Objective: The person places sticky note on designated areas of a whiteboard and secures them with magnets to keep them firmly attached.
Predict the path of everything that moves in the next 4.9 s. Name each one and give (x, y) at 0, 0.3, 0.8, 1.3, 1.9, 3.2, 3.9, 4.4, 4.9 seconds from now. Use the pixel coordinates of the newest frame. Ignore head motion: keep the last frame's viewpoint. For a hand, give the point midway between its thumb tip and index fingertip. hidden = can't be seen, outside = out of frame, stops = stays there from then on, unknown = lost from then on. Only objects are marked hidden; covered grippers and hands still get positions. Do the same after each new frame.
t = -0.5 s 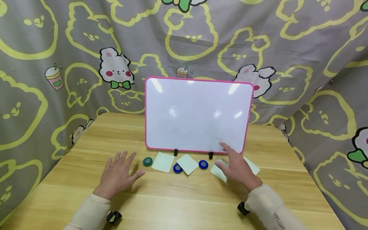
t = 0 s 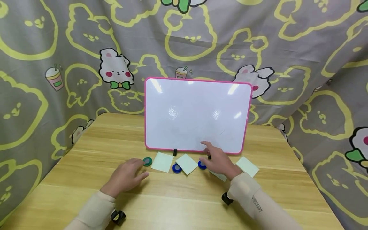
green round magnet: (147, 162) (147, 162) (147, 162) (147, 161) (146, 163) (144, 167) (142, 166) stops
pale green sticky note: (162, 162) (162, 162) (162, 162) (162, 162) (161, 162) (162, 163) (149, 171) (155, 173) (164, 169)
blue round magnet: (177, 168) (177, 168) (177, 168) hidden hidden hidden (178, 177) stops
right hand: (200, 151) (193, 154) (180, 158) (170, 161) (165, 167) (167, 167) (171, 167) (158, 176) (169, 170)

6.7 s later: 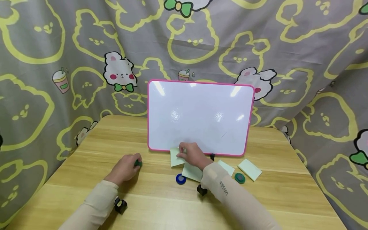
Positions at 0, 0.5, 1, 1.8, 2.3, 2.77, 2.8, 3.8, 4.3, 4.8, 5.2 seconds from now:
green round magnet: (138, 164) (138, 154) (140, 143) (145, 129) (151, 125) (154, 117) (154, 116) (154, 109) (160, 102) (162, 97) (163, 94)
pale green sticky note: (178, 157) (180, 146) (178, 131) (173, 120) (171, 111) (169, 106) (169, 106) (166, 102) stops
left hand: (139, 166) (138, 156) (141, 145) (144, 130) (151, 126) (153, 119) (153, 118) (154, 111) (157, 103) (159, 97) (160, 95)
right hand: (178, 156) (180, 145) (180, 132) (178, 121) (175, 112) (172, 107) (172, 107) (170, 103) stops

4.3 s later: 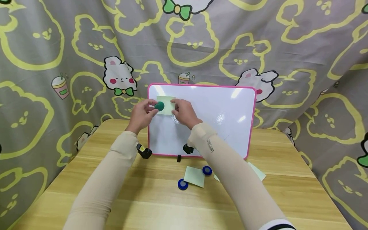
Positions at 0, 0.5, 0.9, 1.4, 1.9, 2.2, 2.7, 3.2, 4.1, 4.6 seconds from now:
green round magnet: (160, 106) (162, 100) (163, 98) (163, 96) (165, 95) stops
left hand: (157, 107) (159, 101) (160, 98) (160, 96) (162, 95) stops

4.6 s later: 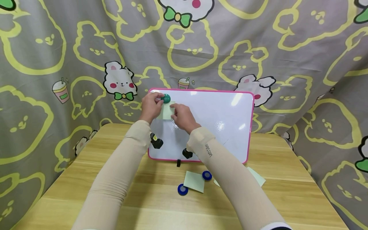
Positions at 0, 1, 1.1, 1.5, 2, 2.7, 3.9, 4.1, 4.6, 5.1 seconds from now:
pale green sticky note: (194, 181) (194, 181) (194, 181) (194, 181) (194, 181) (194, 181) (193, 181) (192, 178) (178, 175) (168, 174)
left hand: (163, 98) (164, 98) (164, 98) (164, 100) (164, 110) (180, 150) (182, 174) (181, 175) (168, 178) (161, 179)
right hand: (170, 111) (171, 111) (172, 111) (175, 112) (182, 125) (194, 148) (199, 159) (199, 159) (201, 161) (202, 167)

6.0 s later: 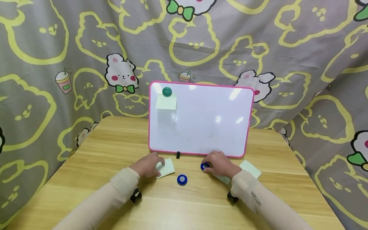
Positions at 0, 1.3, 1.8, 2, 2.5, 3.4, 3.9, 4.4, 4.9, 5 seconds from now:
pale green sticky note: (165, 168) (164, 163) (163, 160) (165, 159) (169, 157) (172, 146) (175, 145) (179, 143) (181, 141) (181, 139)
blue round magnet: (205, 166) (205, 162) (205, 161) (205, 162) (205, 163) (208, 153) (209, 149) (210, 144) (212, 137) (212, 135)
left hand: (162, 172) (161, 166) (161, 161) (162, 161) (165, 160) (167, 148) (170, 145) (173, 142) (176, 139) (176, 138)
right hand: (203, 169) (203, 165) (203, 163) (203, 163) (203, 163) (206, 154) (207, 150) (209, 145) (210, 139) (211, 137)

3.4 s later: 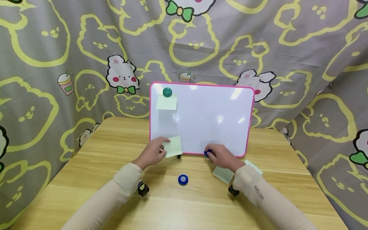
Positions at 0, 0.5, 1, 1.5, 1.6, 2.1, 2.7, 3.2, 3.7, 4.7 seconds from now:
pale green sticky note: (173, 146) (176, 145) (179, 143) (181, 141) (181, 139) (180, 135) (181, 139) (177, 133) (179, 130) (187, 125)
blue round magnet: (208, 153) (209, 149) (211, 144) (212, 137) (213, 135) (213, 131) (214, 130) (214, 129) (214, 126) (211, 117)
left hand: (167, 148) (170, 146) (174, 142) (176, 139) (176, 138) (176, 135) (176, 135) (174, 133) (177, 133) (182, 123)
right hand: (207, 154) (207, 150) (209, 145) (211, 139) (211, 137) (211, 132) (212, 131) (213, 130) (212, 126) (210, 116)

